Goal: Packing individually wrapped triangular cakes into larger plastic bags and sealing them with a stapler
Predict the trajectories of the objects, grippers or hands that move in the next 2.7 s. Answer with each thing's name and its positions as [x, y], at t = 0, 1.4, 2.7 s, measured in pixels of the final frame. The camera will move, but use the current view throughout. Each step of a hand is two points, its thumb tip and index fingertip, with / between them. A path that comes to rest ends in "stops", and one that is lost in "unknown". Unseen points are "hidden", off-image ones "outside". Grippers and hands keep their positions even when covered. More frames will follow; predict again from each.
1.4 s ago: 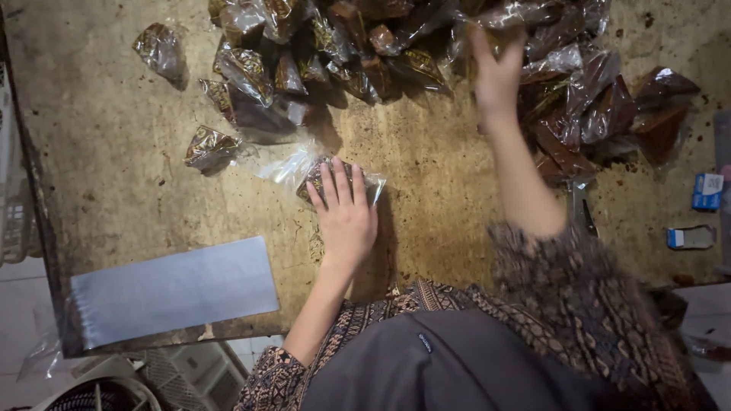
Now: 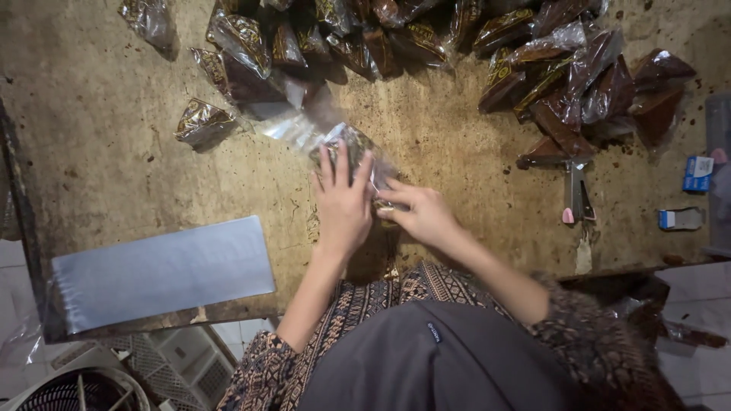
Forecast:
wrapped triangular cake: [388, 203] [364, 193] hidden
wrapped triangular cake: hidden [417, 44] [416, 228]
left hand: [375, 184]/[372, 151] [320, 99]/[303, 74] [383, 193]/[395, 167]
right hand: [379, 218]/[371, 198] [418, 59]/[426, 25] [423, 246]/[423, 212]

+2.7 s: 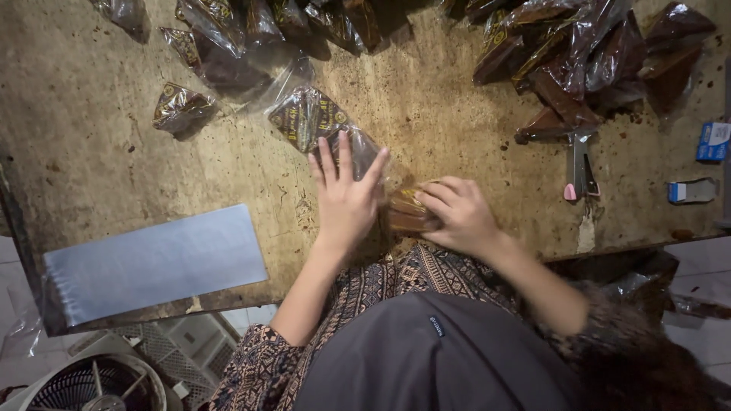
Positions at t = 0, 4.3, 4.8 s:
clear plastic bag of cakes: [333, 139] [325, 166] [326, 169]
left hand: [374, 175]/[384, 147] [362, 149]/[327, 124] [361, 149]/[323, 122]

